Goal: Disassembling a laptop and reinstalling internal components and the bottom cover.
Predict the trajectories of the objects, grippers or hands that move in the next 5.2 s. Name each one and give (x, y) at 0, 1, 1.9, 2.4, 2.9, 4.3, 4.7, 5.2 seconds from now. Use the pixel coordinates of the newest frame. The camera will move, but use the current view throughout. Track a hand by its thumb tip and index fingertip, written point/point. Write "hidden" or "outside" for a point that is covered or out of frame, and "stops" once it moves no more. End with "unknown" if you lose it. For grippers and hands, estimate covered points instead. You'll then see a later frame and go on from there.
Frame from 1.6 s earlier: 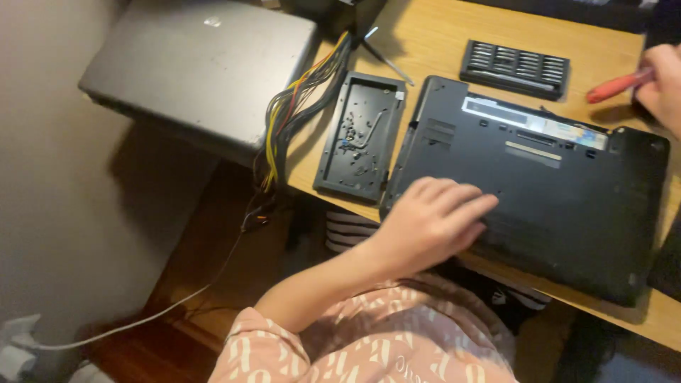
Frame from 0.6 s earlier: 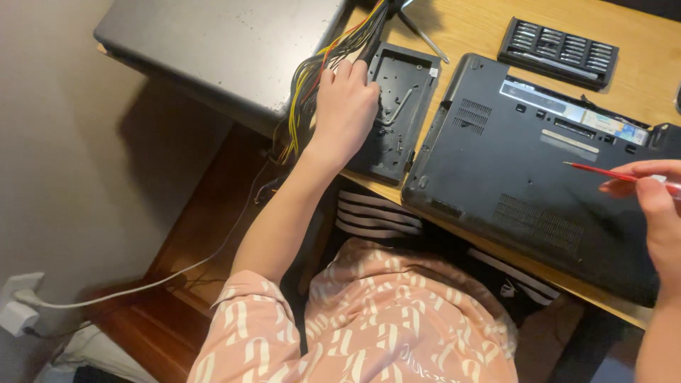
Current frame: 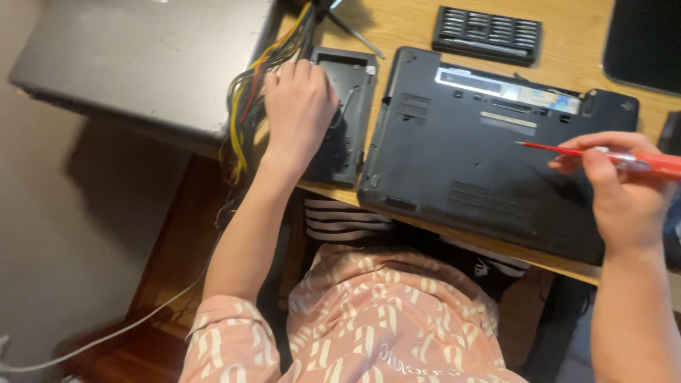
red-handled screwdriver: (623, 160) (603, 153) (595, 154) (593, 154) (594, 155) (463, 229) (468, 231) (531, 198)
small dark screw: hidden hidden hidden hidden hidden hidden (356, 152) (391, 176)
left hand: (321, 85)/(317, 83) (323, 78)/(311, 78) (331, 76)/(328, 77) (356, 79)/(352, 79) (343, 92)/(338, 87) (315, 130)/(309, 135) (349, 152)/(344, 147) (386, 171)/(392, 173)
right hand: (591, 148)/(587, 149) (590, 147)/(579, 152) (586, 148)/(573, 151) (584, 149)/(574, 153) (595, 153)/(582, 159) (441, 226)/(435, 214) (440, 229)/(437, 211) (512, 201)/(491, 189)

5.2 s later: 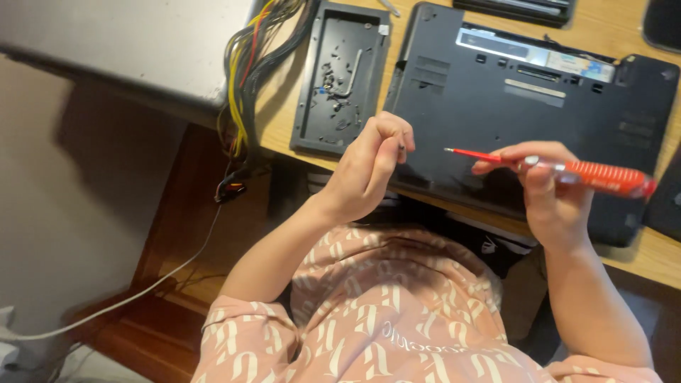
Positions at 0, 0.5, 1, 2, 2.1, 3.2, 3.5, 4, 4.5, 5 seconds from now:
red-handled screwdriver: (553, 170) (585, 155) (592, 232) (612, 257) (616, 254) (592, 240) (586, 239) (589, 231) (586, 229) (636, 212)
small dark screw: (402, 149) (442, 143) (465, 207) (491, 216) (494, 216) (490, 222) (490, 219) (490, 215) (489, 211) (511, 182)
left hand: (397, 144)/(403, 146) (435, 148)/(433, 142) (459, 205)/(459, 196) (479, 220)/(485, 206) (479, 220)/(486, 207) (483, 223)/(487, 212) (488, 226)/(495, 213) (486, 228)/(503, 209) (482, 213)/(485, 202) (470, 184)/(478, 154)
right hand: (534, 174)/(509, 161) (542, 154)/(542, 145) (547, 223)/(547, 219) (562, 244)/(566, 236) (561, 239)/(566, 235) (541, 230)/(542, 223) (536, 230)/(539, 222) (540, 224)/(542, 216) (540, 221)/(545, 213) (577, 197)/(587, 189)

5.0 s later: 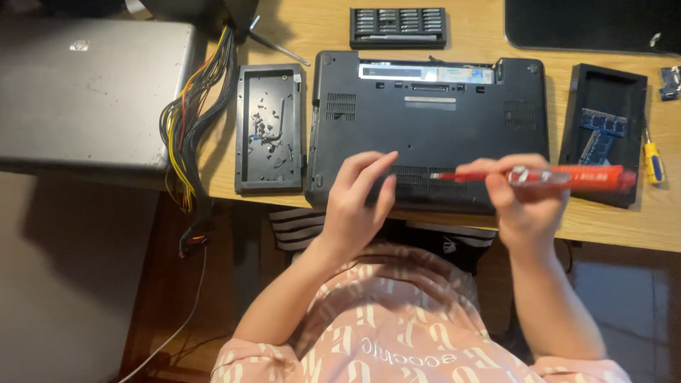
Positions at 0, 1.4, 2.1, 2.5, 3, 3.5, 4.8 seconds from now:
red-handled screwdriver: (537, 177) (463, 106) (446, 105) (435, 98) (426, 106) (420, 111) (437, 100)
small dark screw: (434, 176) (414, 143) hidden hidden hidden hidden hidden
left hand: (398, 186)/(394, 158) (415, 182)/(412, 157) (420, 138)/(415, 130) (426, 138)/(423, 111) (433, 136)/(429, 104) (448, 141)/(440, 103) (435, 131)/(432, 93)
right hand: (489, 176)/(496, 167) (431, 125)/(441, 118) (427, 132)/(429, 86) (437, 108)/(457, 80) (425, 109)/(471, 84) (420, 108)/(441, 84) (427, 111)/(448, 82)

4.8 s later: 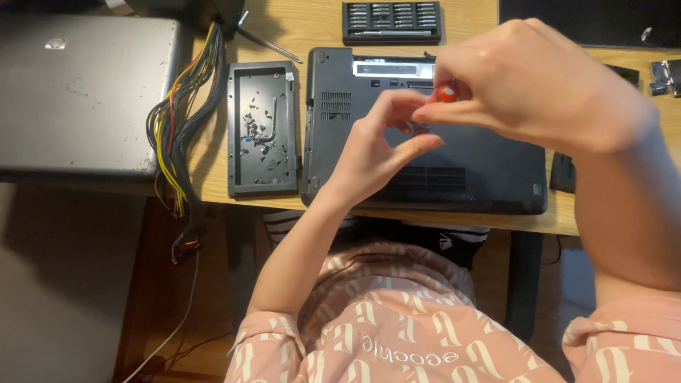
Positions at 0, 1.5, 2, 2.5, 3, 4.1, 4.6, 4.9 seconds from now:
red-handled screwdriver: (434, 106) (432, 118) (436, 114) (428, 116) (429, 108) (510, 69) (501, 113) (514, 83)
left hand: (432, 136)/(429, 99) (423, 137)/(427, 106) (436, 140)/(434, 112) (418, 139)/(428, 120) (422, 129)/(431, 111) (333, 124)/(325, 95) (378, 131)/(394, 103) (425, 110)/(429, 67)
right hand: (427, 118)/(446, 88) (453, 128)/(430, 102) (434, 121)/(471, 91) (408, 127)/(468, 100) (439, 109)/(433, 85) (536, 44)/(540, 35) (470, 119)/(467, 106) (565, 18)/(557, 33)

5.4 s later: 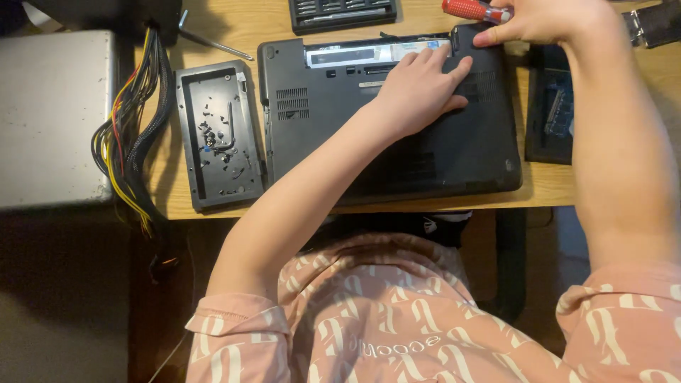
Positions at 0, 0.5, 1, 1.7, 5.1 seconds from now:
red-handled screwdriver: (492, 14) (487, 10) (492, 11) (487, 14) (494, 87)
left hand: (459, 109)/(466, 63) (496, 189)/(517, 137) (428, 187)/(456, 152) (335, 128)/(319, 91) (230, 156)/(226, 154)
right hand: (476, 46)/(491, 20) (474, 37)/(483, 14) (478, 37)/(482, 17) (474, 39)/(479, 18) (503, 79)/(483, 98)

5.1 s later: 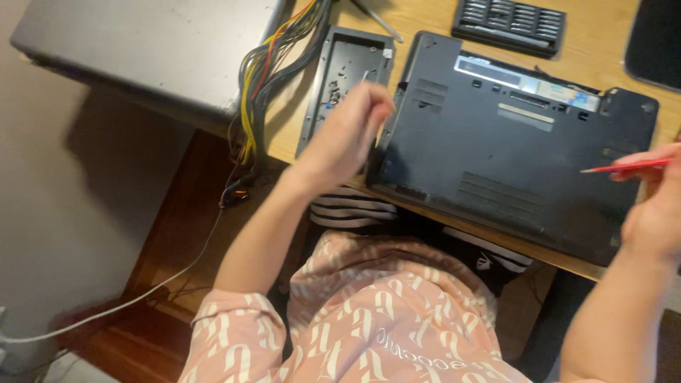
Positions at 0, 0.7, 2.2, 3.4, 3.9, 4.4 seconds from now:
red-handled screwdriver: (662, 163) (582, 242) (571, 251) (651, 149) (477, 7) hidden
small dark screw: hidden (467, 243) (460, 236) (511, 142) (454, 29) hidden
left hand: (388, 112)/(386, 108) (459, 249)/(456, 239) (452, 241)/(455, 232) (428, 136)/(435, 118) (448, 101)/(445, 63) (447, 101)/(446, 63)
right hand: (677, 158)/(641, 168) (551, 246)/(544, 235) (525, 250)/(524, 237) (599, 149)/(599, 135) outside unknown

